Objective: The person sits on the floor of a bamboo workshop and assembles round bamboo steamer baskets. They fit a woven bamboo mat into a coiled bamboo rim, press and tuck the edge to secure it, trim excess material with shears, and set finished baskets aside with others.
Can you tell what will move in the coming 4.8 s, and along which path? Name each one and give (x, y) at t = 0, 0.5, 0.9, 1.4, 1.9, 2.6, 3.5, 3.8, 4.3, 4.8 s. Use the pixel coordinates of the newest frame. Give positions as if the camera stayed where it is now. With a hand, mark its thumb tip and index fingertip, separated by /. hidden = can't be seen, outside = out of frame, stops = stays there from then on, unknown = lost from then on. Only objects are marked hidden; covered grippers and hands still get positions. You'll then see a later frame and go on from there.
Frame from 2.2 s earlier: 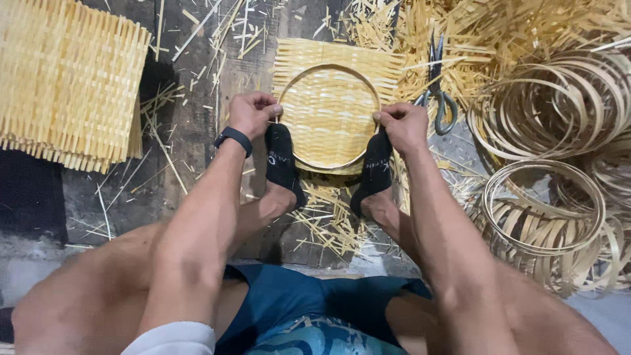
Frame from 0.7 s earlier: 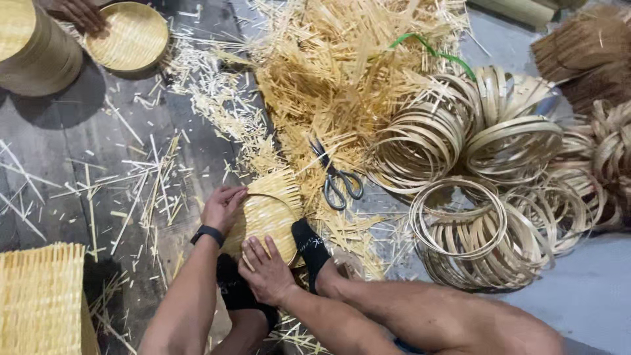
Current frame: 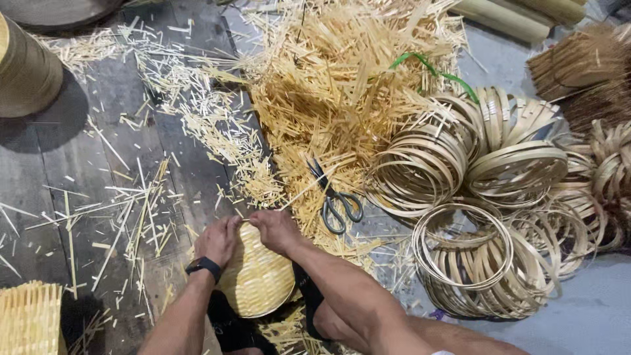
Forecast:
woven bamboo mat: (253, 271) (252, 271) (254, 272) (255, 264) (257, 261) (262, 269) (258, 239) stops
bamboo rim hoop: (253, 268) (252, 268) (254, 270) (255, 264) (257, 258) (262, 269) (258, 239) stops
round wooden mold with handle: hidden hidden hidden hidden hidden (262, 265) (259, 237) stops
dark metal shears: (332, 197) (332, 197) (332, 197) (332, 197) (332, 197) (328, 192) (352, 219) (332, 227) (308, 212) (301, 210)
left hand: (237, 219)/(234, 224) (238, 216)/(232, 230) (229, 222)/(224, 242) (231, 217)/(232, 226) (244, 237)/(226, 237) (286, 263)/(257, 243) (286, 252)/(258, 213) (283, 256)/(261, 211) (287, 250)/(261, 213) (285, 264)/(272, 218)
right hand: (252, 220)/(253, 222) (262, 215)/(265, 229) (231, 214)/(245, 225) (243, 319)/(234, 281) (297, 245)/(295, 244) (334, 228)/(346, 203) (339, 241)/(347, 240) (334, 238)/(343, 222) (319, 218)/(329, 202) (320, 216)/(329, 204)

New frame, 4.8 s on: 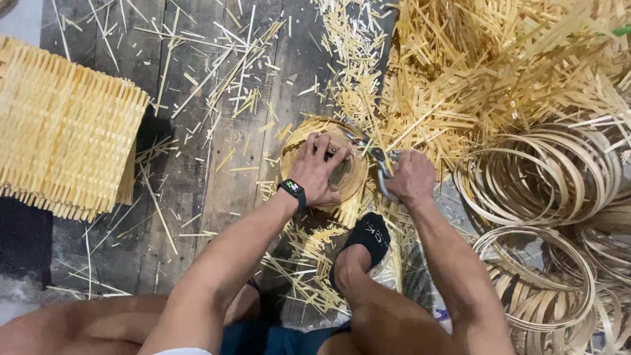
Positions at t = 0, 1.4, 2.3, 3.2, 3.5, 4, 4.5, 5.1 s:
woven bamboo mat: (323, 163) (318, 177) (313, 180) (313, 182) (312, 184) (314, 186) (315, 189) (316, 179)
bamboo rim hoop: (323, 163) (321, 181) (314, 182) (313, 182) (312, 184) (314, 186) (315, 189) (316, 179)
round wooden mold with handle: (326, 163) (322, 180) (310, 179) (309, 179) (309, 180) (310, 182) (311, 186) (314, 179)
dark metal shears: (377, 158) (370, 162) (363, 165) (375, 175) (372, 178) (369, 168) (365, 179) (362, 162)
left hand: (336, 199)/(348, 150) (327, 209)/(350, 174) (328, 201)/(326, 158) (325, 207)/(329, 160) (316, 215)/(337, 171) (319, 207)/(339, 179) (322, 213)/(335, 198) (327, 206)/(336, 195)
right hand: (392, 174)/(408, 167) (385, 169)/(403, 151) (378, 179)/(387, 168) (378, 180)/(386, 171) (378, 187)/(385, 177) (373, 184)/(390, 172) (371, 189)/(389, 172) (372, 174)/(388, 164)

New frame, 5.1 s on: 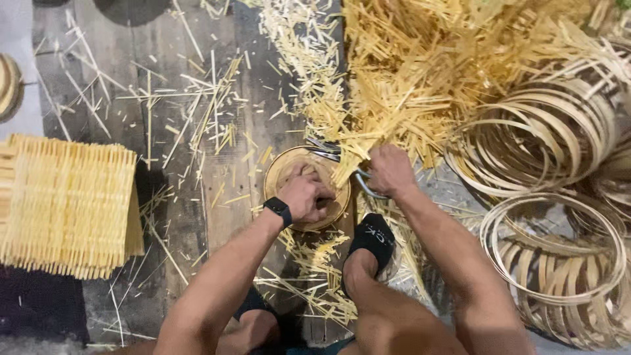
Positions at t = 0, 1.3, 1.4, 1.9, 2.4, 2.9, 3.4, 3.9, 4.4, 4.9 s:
woven bamboo mat: (307, 188) (316, 205) (315, 206) (315, 204) (320, 198) (317, 190) (314, 191) (324, 174) (274, 154) outside
bamboo rim hoop: (307, 188) (316, 205) (315, 206) (315, 204) (320, 198) (317, 190) (314, 191) (324, 174) (274, 154) outside
round wooden mold with handle: (308, 188) (312, 206) (312, 206) (313, 205) (319, 196) (316, 188) (311, 188) (337, 174) (373, 176) (341, 174)
dark metal shears: (347, 161) (408, 155) stops
left hand: (323, 212)/(330, 199) (325, 160)/(320, 158) (325, 163)/(318, 159) (288, 178)/(280, 176) (289, 174)/(283, 172) (301, 211)/(304, 209) (303, 216)/(300, 210) (314, 162)/(311, 153) (255, 178)/(255, 179) (312, 143)/(316, 150)
right hand: (363, 171)/(378, 158) (345, 180)/(347, 176) (347, 180)/(352, 182) (405, 147)/(399, 137) (355, 182)/(358, 192) (352, 192)/(356, 202) (342, 200)/(349, 200) (329, 187)/(347, 168) (388, 186)/(391, 160) (377, 177)/(363, 159)

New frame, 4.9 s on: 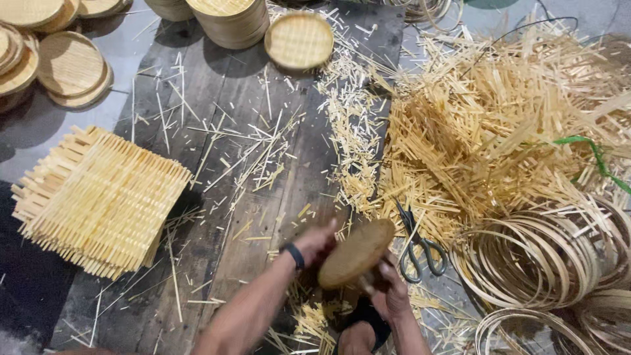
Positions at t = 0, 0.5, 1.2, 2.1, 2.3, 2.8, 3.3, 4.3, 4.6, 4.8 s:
round wooden mold with handle: (356, 254) (317, 239) hidden hidden hidden hidden hidden hidden hidden hidden
woven bamboo mat: (104, 201) (104, 201) (300, 245) (310, 252) (306, 250) (313, 249) stops
bamboo rim hoop: hidden hidden hidden hidden hidden hidden hidden (437, 343) outside outside
bunch of thin bamboo hoops: (537, 337) (537, 337) (537, 337) (537, 337) (537, 337) outside outside outside stops
left hand: (334, 219)/(334, 226) (165, 206)/(144, 191) (280, 292)/(294, 273) (266, 247)/(261, 243) (262, 248)/(252, 230) (231, 226)/(218, 212) (237, 230)/(227, 215) (380, 255)/(386, 265) (363, 255)/(374, 299) (357, 236)/(350, 286)
right hand: (387, 267)/(377, 247) (346, 260)/(340, 263) (365, 262)/(354, 258) (343, 262)/(355, 255) (410, 266)/(426, 259) outside outside outside (381, 315)/(391, 309) (362, 306)/(367, 305)

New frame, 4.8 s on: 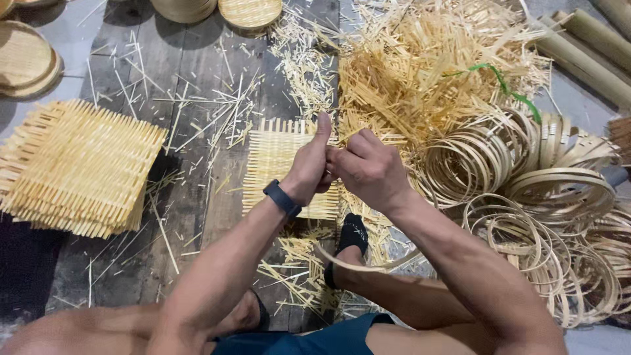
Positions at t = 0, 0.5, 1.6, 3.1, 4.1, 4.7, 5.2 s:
bamboo rim hoop: (367, 212) (324, 164) (292, 177) (294, 179) (296, 178) (295, 182) (297, 184)
left hand: (321, 114)/(323, 160) (261, 117)/(271, 130) (256, 172)/(252, 163) (260, 176)/(253, 171) (295, 142)/(295, 138) (297, 140)/(288, 153) (299, 141)/(290, 155)
right hand: (333, 164)/(336, 159) (394, 118)/(373, 131) (327, 172)/(331, 166) (321, 178)/(329, 171) (276, 216)/(274, 190) (309, 146)/(308, 148) (313, 142)/(318, 161)

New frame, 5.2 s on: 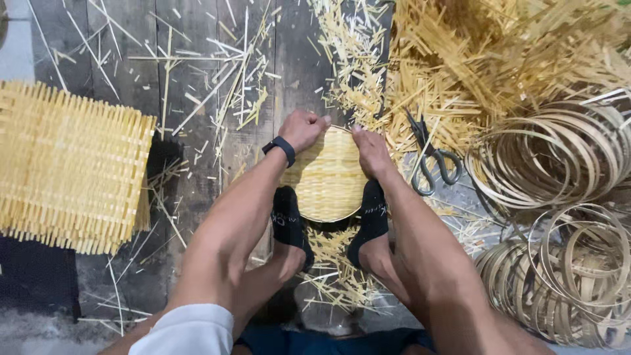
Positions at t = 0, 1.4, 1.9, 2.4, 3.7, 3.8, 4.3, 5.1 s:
round wooden mold with handle: hidden (338, 156) (329, 171) (332, 171) (343, 176) stops
dark metal shears: (429, 153) (429, 153) (428, 150) (447, 178) (403, 176) (397, 170) (388, 160) (387, 155)
woven bamboo mat: (327, 176) (338, 166) (327, 171) (331, 171) (339, 177) stops
bamboo rim hoop: (327, 174) (337, 165) (327, 171) (330, 171) (339, 177) stops
left hand: (331, 115)/(318, 132) (321, 190)/(326, 177) (346, 189)/(336, 142) (347, 209)/(338, 151) (343, 194)/(340, 151) (342, 192)/(342, 150) (340, 197)/(356, 155) (353, 196)/(336, 151)
right hand: (352, 120)/(355, 142) (470, 186)/(477, 191) (427, 174)/(446, 150) (425, 193)/(419, 197) (403, 183)/(418, 178) (400, 181)/(419, 170) (398, 173)/(413, 164) (404, 169)/(417, 154)

